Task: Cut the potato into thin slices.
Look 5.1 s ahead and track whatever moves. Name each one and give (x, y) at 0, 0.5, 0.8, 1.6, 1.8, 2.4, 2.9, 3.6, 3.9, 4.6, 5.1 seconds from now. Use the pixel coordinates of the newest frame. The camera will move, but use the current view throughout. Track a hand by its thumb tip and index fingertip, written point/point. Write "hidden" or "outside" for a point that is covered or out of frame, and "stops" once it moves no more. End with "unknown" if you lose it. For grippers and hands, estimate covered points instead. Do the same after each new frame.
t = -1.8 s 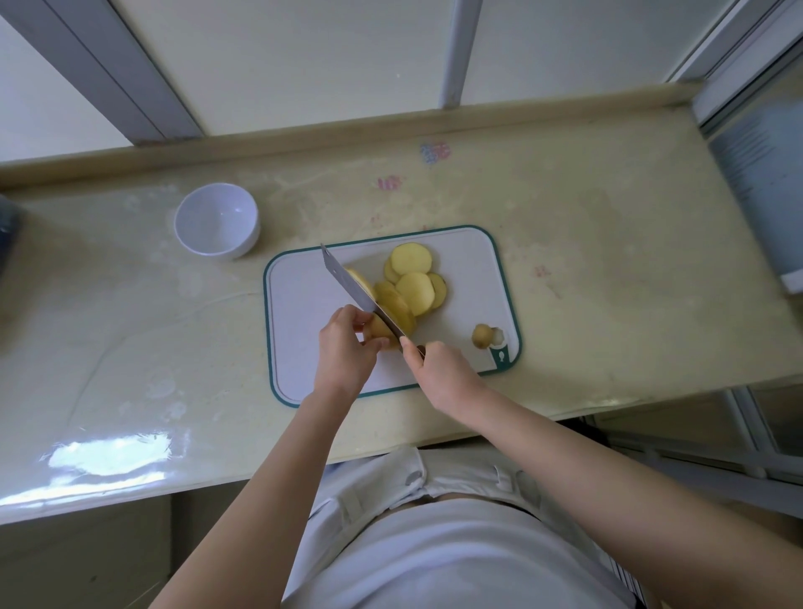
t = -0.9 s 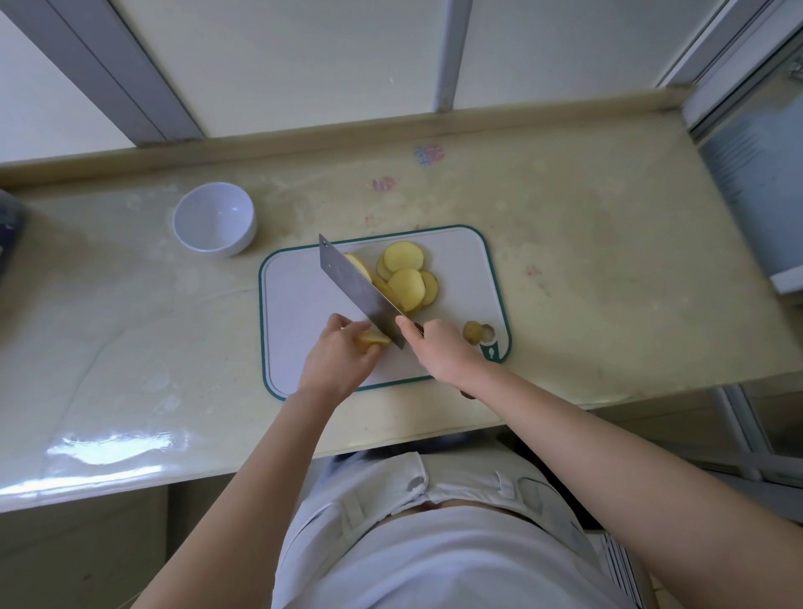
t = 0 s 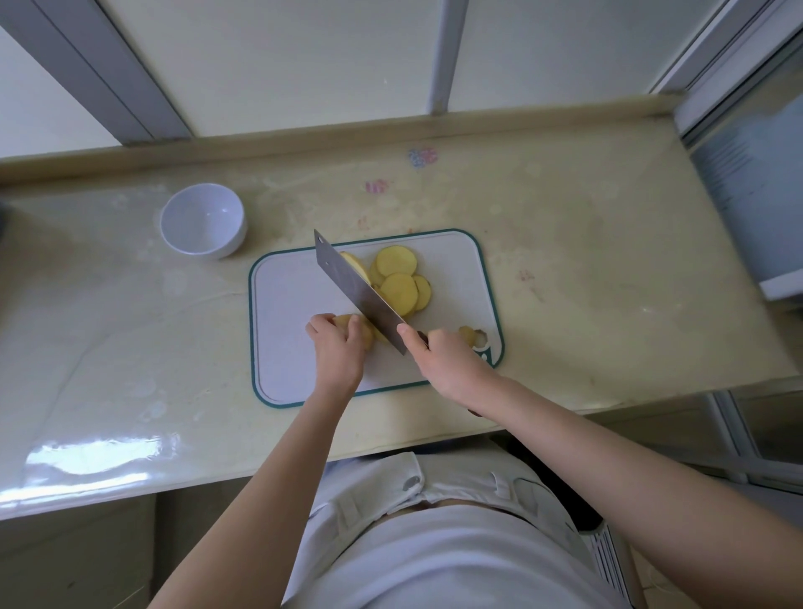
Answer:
steel cleaver with brown handle: (363, 295) (360, 303) (357, 296) (373, 310) (366, 304) (354, 296) (357, 293) (360, 294) (364, 305) (358, 298) (365, 305)
thin yellow potato slice: (355, 267) (351, 278) (347, 271) (368, 280) (362, 278) (350, 275) (357, 267) (356, 269) (360, 278) (352, 271) (360, 275)
left hand: (353, 314)/(339, 318) (354, 315)/(336, 312) (358, 319)/(340, 316) (359, 319)/(341, 313) (360, 321)/(342, 314) (360, 324)/(343, 317) (366, 328)/(350, 318) (356, 328)/(345, 314) stops
right hand: (399, 324)/(428, 370) (396, 335)/(426, 381) (388, 326)/(414, 373) (409, 338)/(426, 376) (398, 333)/(420, 376) (385, 329)/(403, 373) (388, 320)/(409, 363) (401, 331)/(424, 377) (404, 340)/(428, 387) (391, 329)/(410, 374) (398, 331)/(421, 379)

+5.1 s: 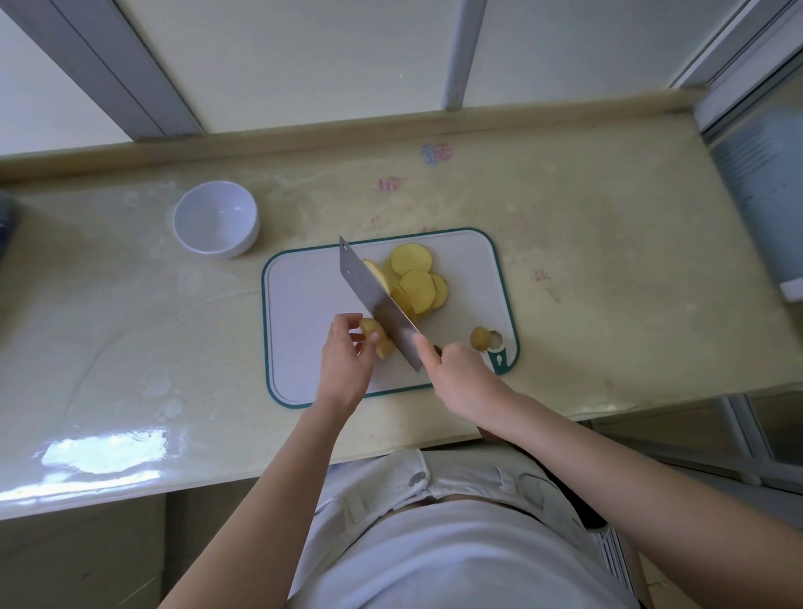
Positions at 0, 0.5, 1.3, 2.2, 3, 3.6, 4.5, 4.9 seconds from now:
steel cleaver with brown handle: (381, 306) (373, 298) (391, 321) (374, 301) (378, 308) (364, 288) (371, 306) (366, 302)
thin yellow potato slice: (376, 276) (370, 269) (392, 293) (372, 279) (379, 282) (360, 260) (368, 282) (363, 281)
right hand: (415, 333)/(439, 382) (404, 324)/(423, 373) (421, 352)/(442, 399) (413, 333)/(434, 381) (418, 346)/(436, 399) (394, 313)/(408, 365) (401, 341)/(420, 391) (395, 338)/(414, 385)

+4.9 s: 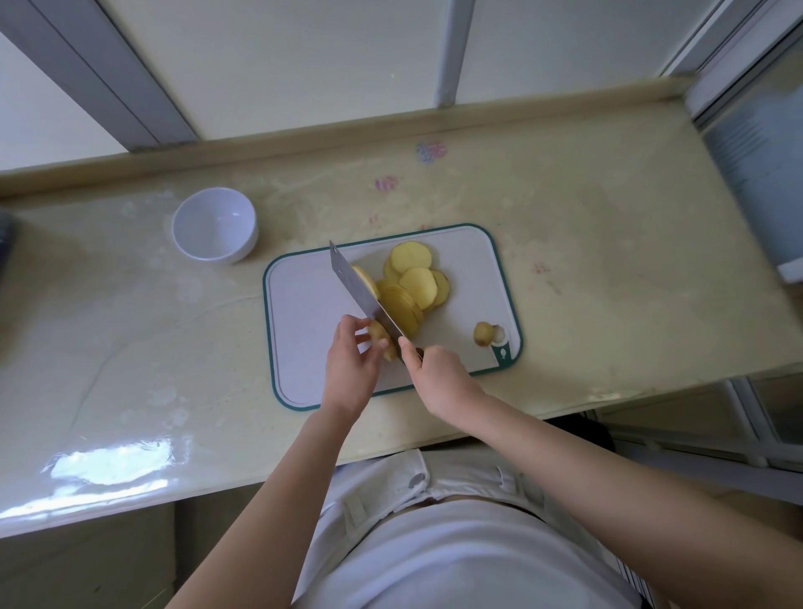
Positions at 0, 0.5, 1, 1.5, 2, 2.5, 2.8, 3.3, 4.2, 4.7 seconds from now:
steel cleaver with brown handle: (369, 301) (371, 300) (383, 323) (381, 315) (382, 300) (381, 311) (382, 309) (368, 285) (371, 304) (380, 315)
thin yellow potato slice: (365, 281) (367, 280) (381, 302) (383, 292) (383, 274) (380, 284) (382, 281) (365, 257) (368, 278) (377, 292)
right hand: (399, 336)/(420, 382) (400, 334)/(419, 382) (417, 359)/(438, 409) (417, 348)/(437, 394) (418, 333)/(436, 384) (423, 346)/(440, 398) (420, 343)/(440, 395) (399, 314)/(414, 363) (402, 335)/(418, 383) (414, 349)/(428, 397)

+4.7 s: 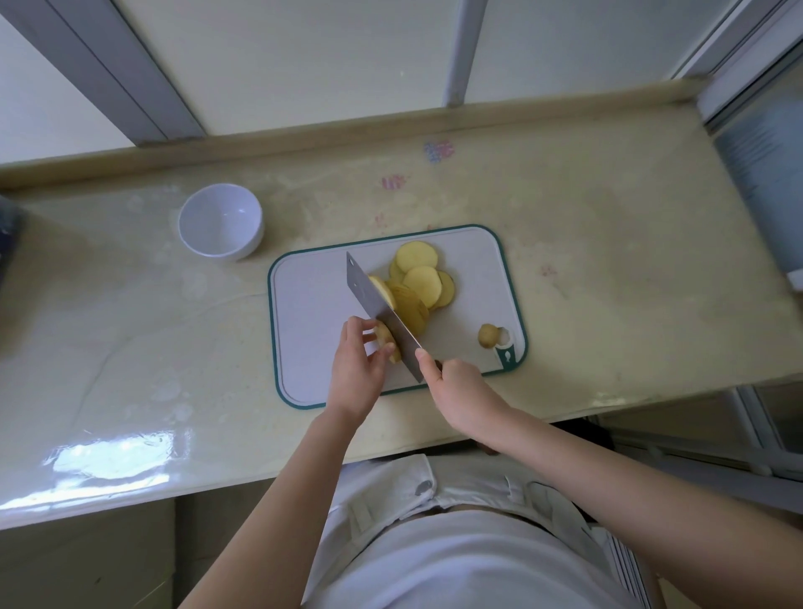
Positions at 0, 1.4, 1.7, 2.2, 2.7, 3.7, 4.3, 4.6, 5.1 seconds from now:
steel cleaver with brown handle: (385, 315) (389, 298) (389, 304) (381, 297) (383, 292) (382, 297) (384, 308) (376, 302) (386, 319)
thin yellow potato slice: (383, 291) (395, 272) (395, 278) (383, 271) (383, 264) (382, 270) (385, 281) (373, 276) (385, 297)
right hand: (419, 350)/(431, 398) (429, 338)/(446, 386) (431, 343)/(451, 392) (419, 337)/(434, 389) (417, 326)/(436, 380) (415, 331)/(431, 379) (414, 336)/(432, 388) (407, 331)/(424, 380) (420, 355)/(442, 404)

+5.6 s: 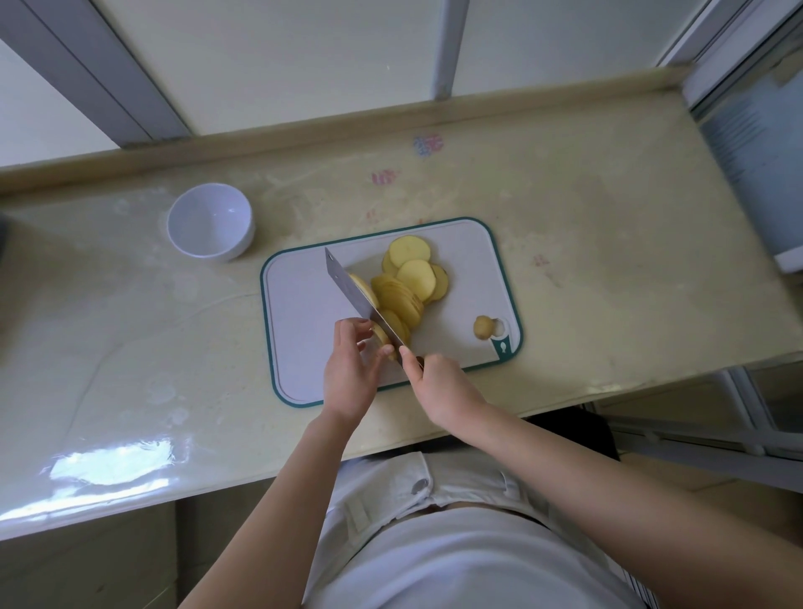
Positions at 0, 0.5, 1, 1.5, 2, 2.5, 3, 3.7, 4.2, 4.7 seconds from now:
steel cleaver with brown handle: (366, 305) (366, 297) (392, 287) (413, 282) (412, 287) (406, 286) (401, 290) (408, 296) (387, 293) (401, 268)
thin yellow potato slice: (364, 290) (367, 276) (398, 264) (423, 261) (420, 266) (413, 265) (405, 269) hidden hidden hidden
left hand: (388, 345)/(368, 326) (390, 350)/(374, 329) (380, 336)/(369, 322) (420, 336)/(372, 306) (372, 331)/(349, 312) (404, 331)/(347, 308) (341, 340)/(332, 324) (401, 309)/(404, 305) (452, 337)/(462, 320) (422, 290)/(432, 282)
right hand: (400, 347)/(419, 390) (404, 328)/(421, 375) (429, 329)/(444, 374) (451, 332)/(465, 378) (450, 335)/(466, 378) (446, 333)/(465, 376) (441, 337)/(463, 380) (453, 351)/(483, 347) (443, 338)/(482, 344) (449, 318)/(488, 317)

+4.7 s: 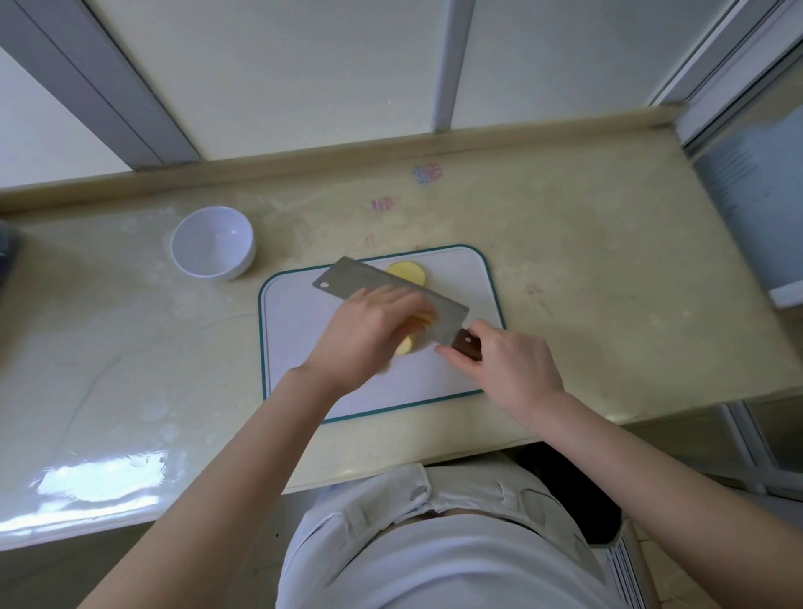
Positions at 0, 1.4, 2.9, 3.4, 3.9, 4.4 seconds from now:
steel cleaver with brown handle: (394, 294) (372, 304) (348, 326) (353, 323) (355, 331) (354, 335)
left hand: (412, 317)/(421, 310) (373, 374)/(349, 323) (362, 378)/(335, 337) (362, 358)/(335, 333) (349, 349)/(336, 339) (350, 351)/(335, 341)
right hand: (438, 344)/(478, 345) (411, 356)/(428, 392) (381, 369)/(407, 405) (387, 356)/(411, 398) (393, 362)/(419, 407) (391, 367)/(422, 412)

